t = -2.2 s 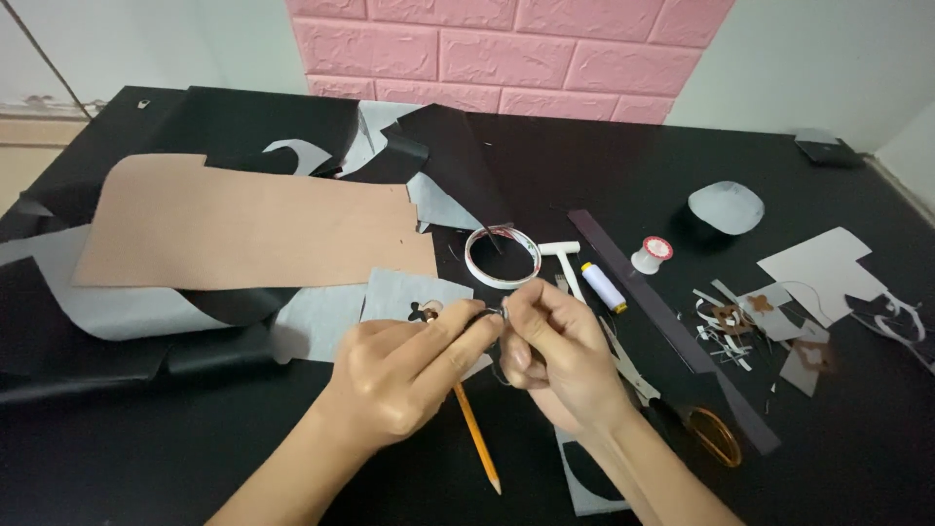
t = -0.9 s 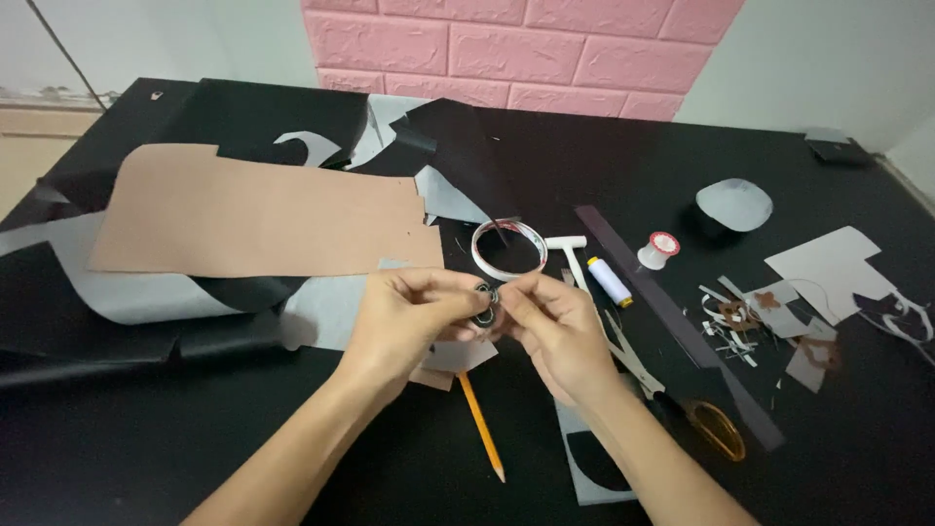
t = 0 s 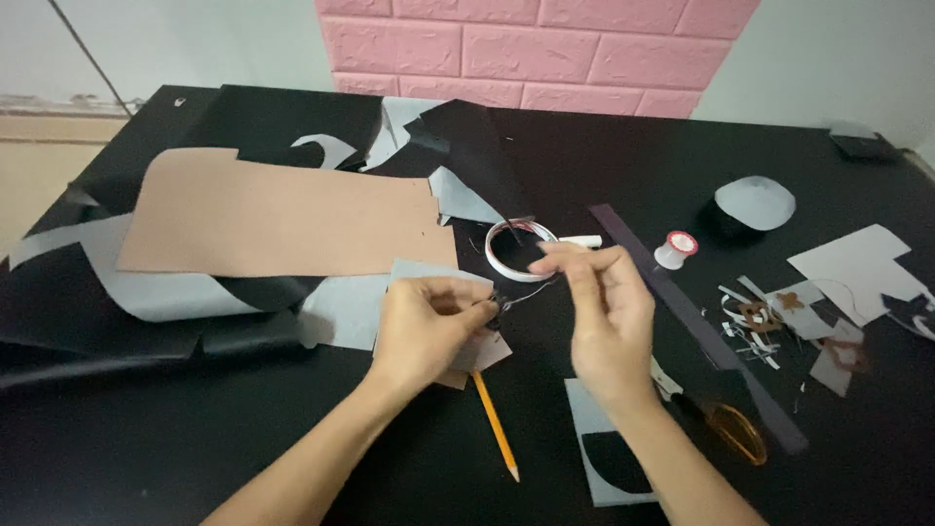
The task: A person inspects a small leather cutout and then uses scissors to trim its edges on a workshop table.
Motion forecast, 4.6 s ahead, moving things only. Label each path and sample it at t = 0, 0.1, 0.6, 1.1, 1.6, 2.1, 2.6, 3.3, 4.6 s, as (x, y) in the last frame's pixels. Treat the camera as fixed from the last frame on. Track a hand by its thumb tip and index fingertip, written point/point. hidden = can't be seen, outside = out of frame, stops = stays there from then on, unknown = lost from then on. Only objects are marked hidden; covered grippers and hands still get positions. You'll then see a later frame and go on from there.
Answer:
small black leather cutout with white stitching: (495, 308) (490, 301) (445, 263) (471, 281) (480, 281) stops
sewing needle with white thread: (562, 267) (574, 257) (533, 270) (505, 288) (503, 294) (503, 294) (503, 293) (503, 296) (505, 288)
left hand: (497, 307)/(492, 292) (497, 303)/(495, 282) (449, 265)/(437, 235) (485, 281)/(486, 263) (493, 290)/(492, 262) (490, 282)/(496, 273) (490, 283)/(495, 274) (495, 286)/(500, 274) (496, 286)/(500, 266)
right hand: (574, 257)/(556, 276) (570, 260)/(562, 276) (541, 292)/(519, 260) (524, 300)/(511, 288) (521, 306)/(511, 296) (522, 307)/(513, 296) (522, 309)/(513, 296) (524, 308)/(509, 298) (524, 303)/(508, 289)

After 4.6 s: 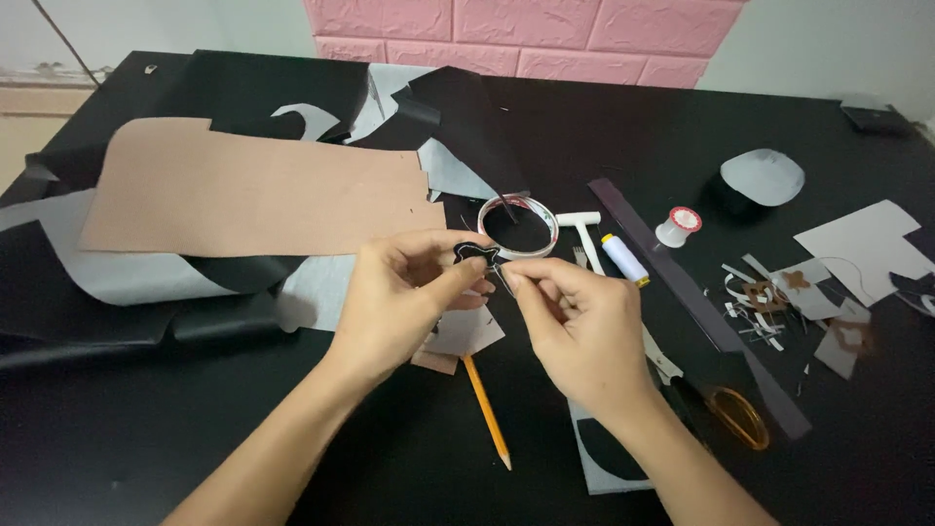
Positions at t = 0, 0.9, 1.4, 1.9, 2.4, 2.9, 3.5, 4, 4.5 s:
small black leather cutout with white stitching: (476, 257) (479, 251) (479, 259) (480, 270) (484, 263) (505, 281) (492, 262) (484, 260) (504, 282)
sewing needle with white thread: (498, 266) (496, 267) (497, 272) (499, 272) (496, 266) (503, 262) (512, 258) (501, 256) (521, 265)
left hand: (488, 263)/(492, 242) (489, 260)/(488, 240) (490, 266)/(493, 260) (486, 276)/(497, 266) (485, 257)/(496, 245) (485, 278)/(504, 265) (509, 269)/(508, 255) (497, 273)/(489, 249) (506, 280)/(509, 282)
right hand: (518, 282)/(501, 266) (518, 281)/(504, 268) (519, 287)/(503, 280) (524, 286)/(503, 283) (505, 279)/(499, 261) (528, 275)/(507, 276) (527, 264)/(509, 259) (548, 250)/(560, 222) (531, 259)/(526, 270)

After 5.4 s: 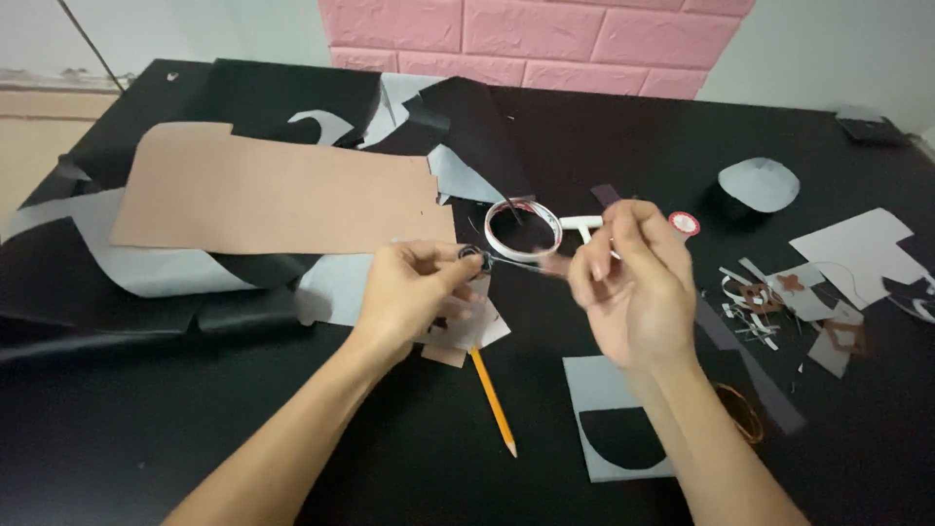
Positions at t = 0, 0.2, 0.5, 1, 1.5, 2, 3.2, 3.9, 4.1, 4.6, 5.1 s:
small black leather cutout with white stitching: (475, 260) (468, 253) (476, 267) (482, 258) (485, 261) (487, 261) (517, 268) (498, 270) (509, 280) (486, 257) (519, 280)
sewing needle with white thread: (612, 248) (604, 237) (521, 265) (509, 264) (509, 267) (508, 267) (529, 260) (520, 265) (524, 269) (495, 251) (526, 262)
left hand: (481, 261)/(473, 258) (474, 256)/(466, 253) (475, 270)/(472, 265) (490, 262)/(487, 248) (493, 263)/(489, 249) (494, 261)/(495, 248) (529, 294)/(523, 243) (500, 277)/(502, 253) (507, 280)/(507, 264) (485, 255)/(490, 243) (524, 288)/(522, 278)
right hand: (624, 209)/(607, 214) (587, 229)/(569, 230) (531, 268)/(512, 270) (528, 285)/(514, 277) (528, 286)/(513, 277) (526, 288)/(511, 281) (536, 268)/(518, 263) (535, 277)/(520, 273) (529, 278)/(507, 270) (527, 269)/(538, 242) (533, 258)/(531, 276)

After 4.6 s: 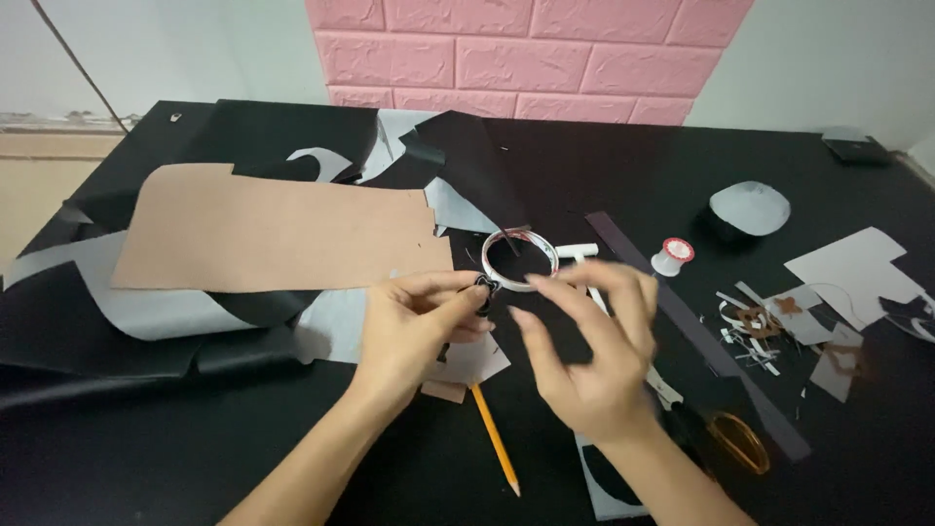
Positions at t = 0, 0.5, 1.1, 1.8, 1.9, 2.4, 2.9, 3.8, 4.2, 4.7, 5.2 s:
small black leather cutout with white stitching: (484, 291) (518, 312) (473, 287) (498, 298) (498, 299) (499, 299) (501, 300) (503, 292) (496, 291) stops
sewing needle with white thread: (492, 285) (523, 296) (533, 284) (508, 303) (506, 304) (507, 301) (510, 302) (520, 285) (515, 288) stops
left hand: (482, 290)/(487, 277) (522, 320)/(520, 309) (477, 287)/(469, 279) (498, 304)/(495, 288) (496, 306)/(493, 289) (497, 305)/(497, 286) (501, 305)/(501, 289) (472, 276)/(493, 255) (502, 293)/(495, 273) (502, 298)/(496, 272) (490, 293)/(489, 264)
right hand: (524, 304)/(534, 279) (530, 292)/(528, 310) (537, 291)/(528, 288) (517, 317)/(497, 308) (514, 316)/(494, 309) (516, 312)/(495, 306) (516, 311)/(495, 304) (527, 301)/(514, 294) (523, 300)/(505, 294) stops

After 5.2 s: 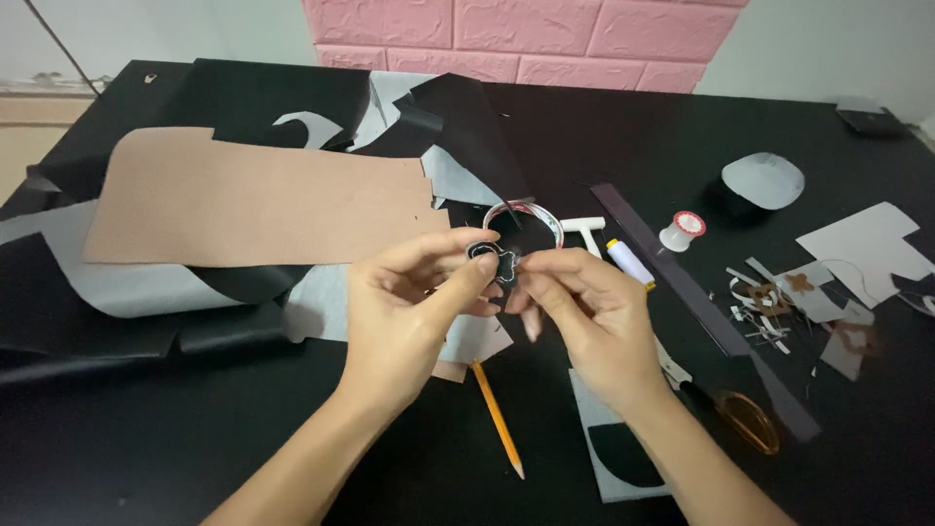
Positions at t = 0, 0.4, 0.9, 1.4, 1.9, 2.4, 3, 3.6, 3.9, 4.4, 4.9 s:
small black leather cutout with white stitching: (494, 263) (494, 267) (489, 265) (480, 259) (482, 261) (484, 267) (487, 269) (499, 289) (490, 271) (507, 290) (502, 292)
sewing needle with white thread: (517, 264) (517, 274) (512, 282) (505, 282) (508, 280) (508, 281) (535, 259) (518, 284) (505, 272) (516, 275) (515, 277)
left hand: (496, 266)/(494, 234) (501, 276)/(496, 244) (486, 269)/(492, 244) (490, 269)/(488, 251) (493, 273)/(497, 251) (496, 283)/(499, 261) (487, 269)/(494, 264) (500, 294)/(495, 283) (497, 271)/(486, 261) (517, 292)/(508, 275) (510, 297)/(503, 287)
right hand: (527, 279)/(510, 274) (528, 286)/(503, 272) (528, 298)/(502, 276) (526, 301)/(499, 271) (524, 297)/(501, 277) (520, 297)/(499, 296) (561, 247)/(546, 240) (527, 288)/(516, 292) (534, 274)/(521, 240) (520, 273)/(517, 277) (526, 272)/(521, 281)

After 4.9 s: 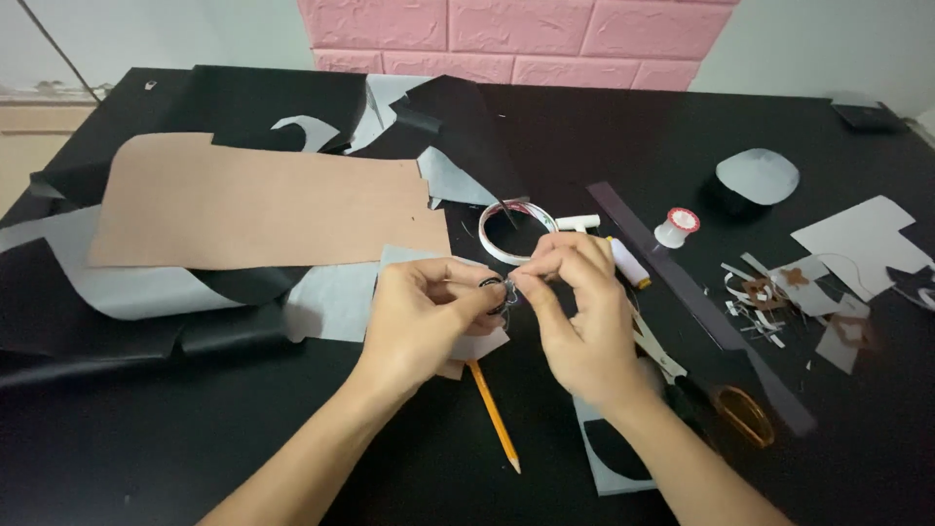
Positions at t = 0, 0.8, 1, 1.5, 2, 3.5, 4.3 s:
small black leather cutout with white stitching: (498, 294) (482, 279) (459, 263) (480, 262) stops
sewing needle with white thread: (511, 279) (639, 206) (591, 240) (512, 269) stops
left hand: (506, 298)/(500, 289) (492, 279)/(480, 269) (466, 261)/(461, 254) (483, 263)/(481, 247) (485, 263)/(481, 248) stops
right hand: (522, 274)/(517, 282) (614, 225)/(602, 231) (595, 240)/(580, 241) (530, 279)/(516, 277) (534, 280)/(519, 275) (543, 275)/(523, 271) (543, 277)/(522, 270)

